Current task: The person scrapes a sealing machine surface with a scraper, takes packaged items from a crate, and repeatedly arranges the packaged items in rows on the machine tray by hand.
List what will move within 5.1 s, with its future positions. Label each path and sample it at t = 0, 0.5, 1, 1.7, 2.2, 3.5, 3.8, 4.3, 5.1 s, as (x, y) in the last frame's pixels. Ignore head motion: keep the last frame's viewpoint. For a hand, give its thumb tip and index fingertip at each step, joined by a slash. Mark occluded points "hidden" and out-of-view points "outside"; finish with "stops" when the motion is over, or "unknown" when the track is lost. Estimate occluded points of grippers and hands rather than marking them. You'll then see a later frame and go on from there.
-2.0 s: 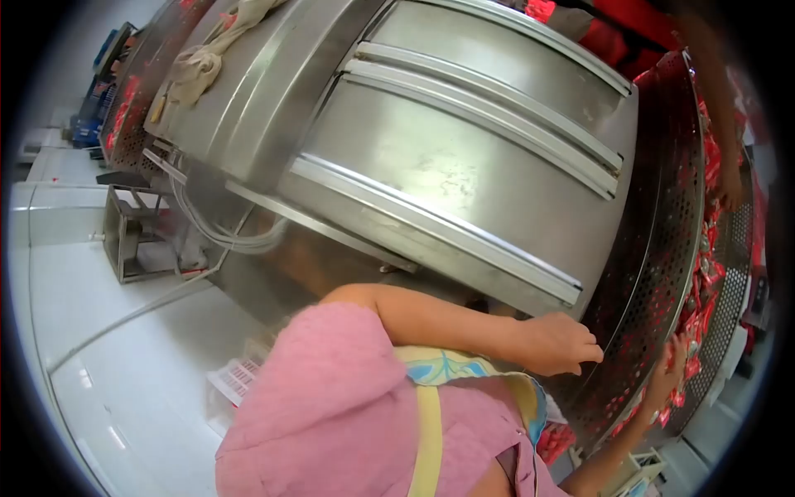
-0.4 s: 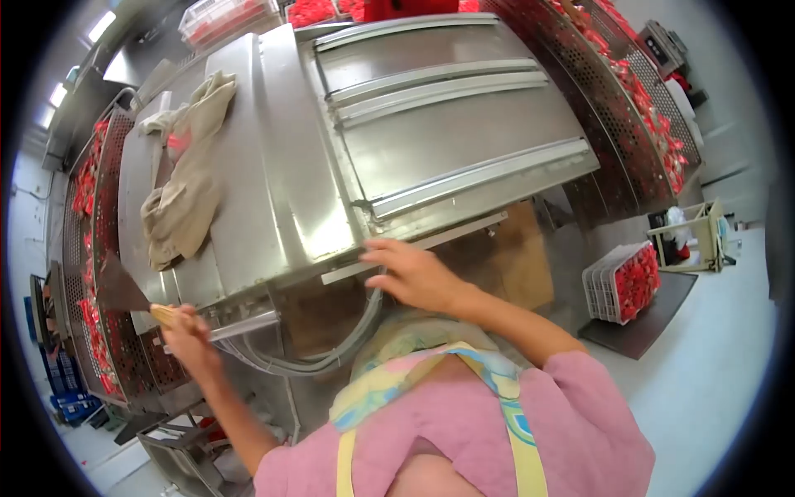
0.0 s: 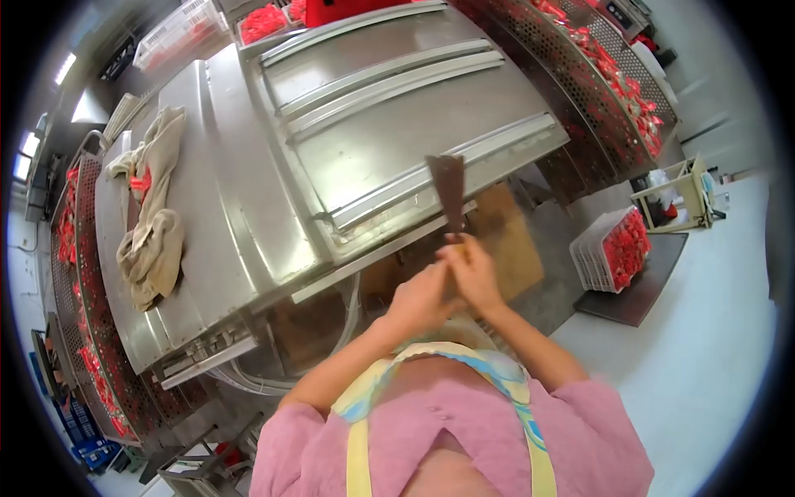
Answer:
scraper with wooden handle: (450, 201) (449, 202) (442, 208) (444, 212) (435, 223) (199, 239) stops
left hand: (455, 302)/(446, 266) (437, 326)/(438, 300) (426, 333)/(428, 310) (427, 339)/(428, 317) (430, 343)/(432, 322) (388, 346)/(384, 322) (458, 364)/(463, 353) (516, 413)/(520, 409) (486, 426)/(492, 444)
right hand: (445, 251)/(448, 239) (460, 226)/(467, 213) (459, 227)/(464, 213) (462, 229)/(463, 218) (454, 242)/(455, 231) (237, 305)/(228, 281) (518, 347)/(520, 341) (514, 455)/(517, 453) (484, 485)/(486, 484)

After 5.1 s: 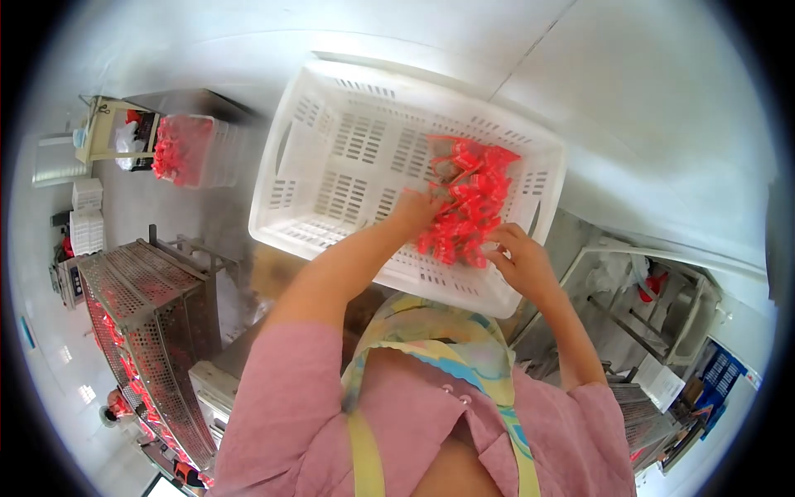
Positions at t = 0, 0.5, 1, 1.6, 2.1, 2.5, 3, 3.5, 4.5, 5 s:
red and clear food packet: hidden hidden hidden (279, 243) (211, 470) (271, 492) (267, 484) (298, 495) (321, 491) (330, 489)
red and clear food packet: hidden hidden hidden hidden hidden hidden (267, 449) (279, 460) stops
red and clear food packet: hidden hidden hidden hidden (204, 346) (249, 442) stops
left hand: (421, 238)/(441, 197) (416, 222)/(426, 222) (388, 205)/(399, 199) (316, 241)/(314, 226) (235, 441)/(223, 440) (280, 479)/(276, 480) (277, 467)/(279, 472) (308, 478)/(311, 484) (331, 472)/(338, 473) (345, 470)/(349, 471)
right hand: (490, 255)/(490, 241) (485, 223)/(487, 208) (471, 190)/(466, 145) (444, 160)/(444, 154) (194, 357)/(194, 351) (239, 451)/(236, 445) (240, 446)/(232, 442) (292, 473)/(303, 464) (317, 468)/(318, 466) (327, 463)/(322, 460)

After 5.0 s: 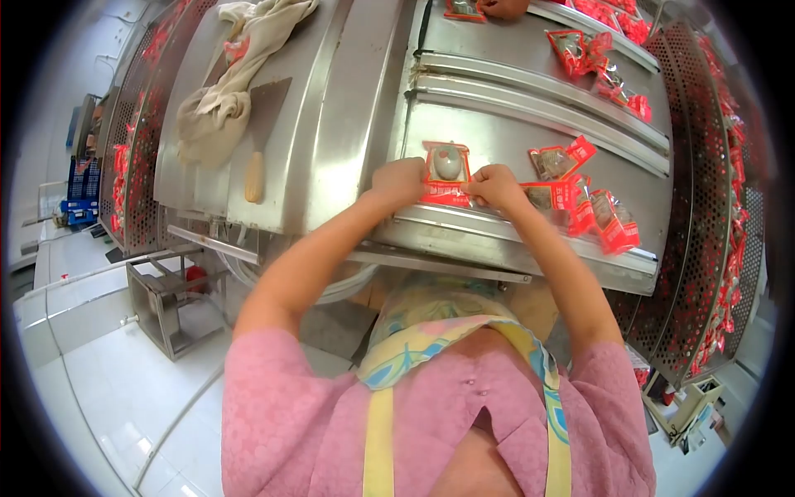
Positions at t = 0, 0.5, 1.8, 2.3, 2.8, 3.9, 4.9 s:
red and clear food packet: (446, 173) (445, 184) (436, 187) stops
red and clear food packet: (547, 195) (547, 195) (500, 198) (501, 200) (494, 183) (493, 203) (478, 197)
red and clear food packet: (560, 159) (560, 159) (560, 159) (560, 159) (560, 159) (560, 159) (565, 194)
left hand: (426, 191)/(419, 183) (420, 183)/(411, 187) (498, 199)/(490, 213) (512, 204)/(503, 206) (484, 192)/(477, 175) (493, 231)/(498, 218) (557, 199)/(544, 182)
right hand: (463, 189)/(472, 194) (463, 202)/(473, 204) (523, 215)/(529, 214) (534, 200)/(525, 216) (522, 196)/(528, 201) (561, 220)/(569, 204) (577, 205)/(569, 214)

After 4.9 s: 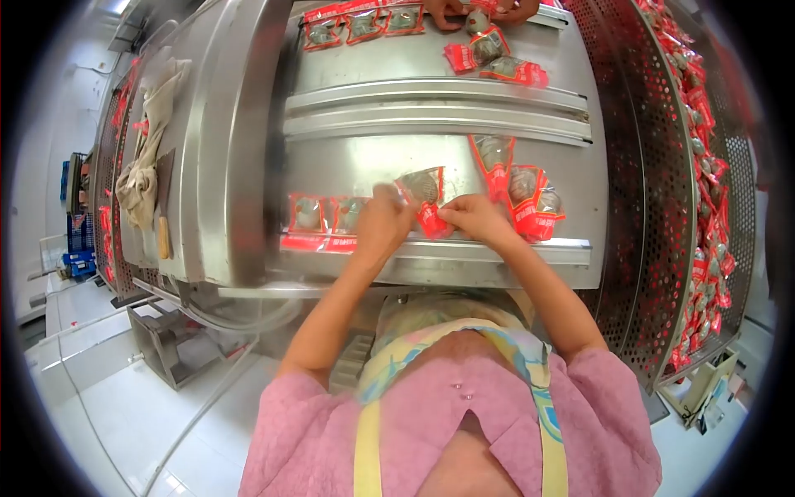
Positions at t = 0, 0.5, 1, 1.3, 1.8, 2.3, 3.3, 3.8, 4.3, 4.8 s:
red and clear food packet: (425, 199) (426, 200) (416, 204) (414, 208) (415, 220) (403, 216) stops
red and clear food packet: (493, 164) (493, 164) (493, 164) (493, 164) (493, 164) (493, 164) (464, 210) (463, 222) (472, 217) (474, 206)
red and clear food packet: (524, 195) (524, 195) (524, 195) (524, 195) (524, 195) (524, 195) (524, 195) (524, 195) (524, 195) (508, 193)
left hand: (414, 206)/(399, 192) (426, 218)/(417, 216) (384, 215)/(389, 197) (385, 219)/(384, 200) (393, 228)/(392, 213) (483, 186)/(472, 180) (442, 221)/(441, 198) (450, 221)/(445, 206) (490, 250)/(491, 232) (532, 217)/(523, 217)
right hand: (438, 208)/(442, 218) (444, 204)/(449, 215) (438, 226)/(444, 222) (438, 226)/(447, 227) (445, 226)/(452, 226) (495, 225)/(495, 221) (488, 227)/(499, 230) (492, 235)/(497, 232) (583, 217)/(582, 226) (569, 188)/(561, 196)

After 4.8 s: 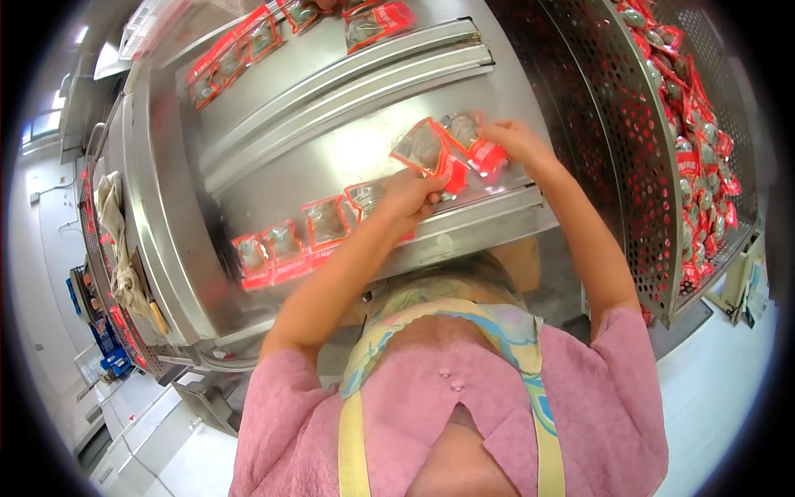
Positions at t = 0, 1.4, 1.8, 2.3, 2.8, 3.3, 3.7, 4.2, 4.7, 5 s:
red and clear food packet: (429, 155) (433, 174) (431, 173) (434, 176) (437, 177) (437, 178) (439, 191) (430, 187) (423, 186) (423, 186)
red and clear food packet: (475, 143) (477, 123) (477, 123) (477, 123) (477, 123) (477, 123) (477, 123) (477, 134) (484, 150) (489, 153)
left hand: (444, 178)/(435, 181) (410, 201)/(393, 173) (409, 192)/(388, 160) (414, 208)/(402, 152) (419, 219)/(415, 157) (414, 204)/(406, 161) (416, 209)/(408, 176) (463, 221)/(465, 199) (491, 165)/(490, 171) (500, 176)/(492, 174)
right hand: (479, 128)/(480, 137) (464, 182)/(473, 181) (462, 187)/(471, 183) (464, 197)/(473, 188) (466, 198)/(474, 189) (460, 188)/(473, 187) (471, 184)/(481, 182) (508, 137)/(518, 132) (504, 141)/(507, 159) (499, 142)/(506, 165)

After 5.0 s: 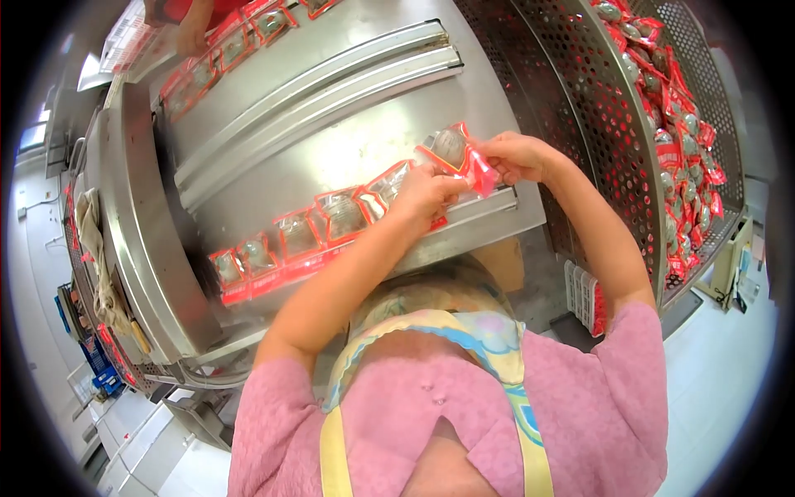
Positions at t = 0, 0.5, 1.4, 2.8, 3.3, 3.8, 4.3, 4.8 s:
red and clear food packet: (457, 157) (469, 160) (472, 167) (423, 215) (196, 446) hidden hidden hidden
steel sealing machine lid with handle: (130, 242) (130, 242) (130, 242) (130, 242) (130, 242) (122, 243) (105, 282) (176, 197)
left hand: (470, 179)/(462, 178) (472, 182)/(466, 174) (441, 187)/(426, 156) (418, 303)/(417, 298) (281, 384)/(283, 386) (277, 404)/(283, 407) (260, 473)/(263, 474) (260, 466)/(237, 477)
right hand: (468, 145)/(477, 168) (480, 152)/(485, 167) (501, 174)/(506, 171) (460, 241)/(467, 237) (187, 406)/(177, 398) (172, 390)/(165, 374) (186, 466)/(171, 457) (337, 439)/(330, 441)

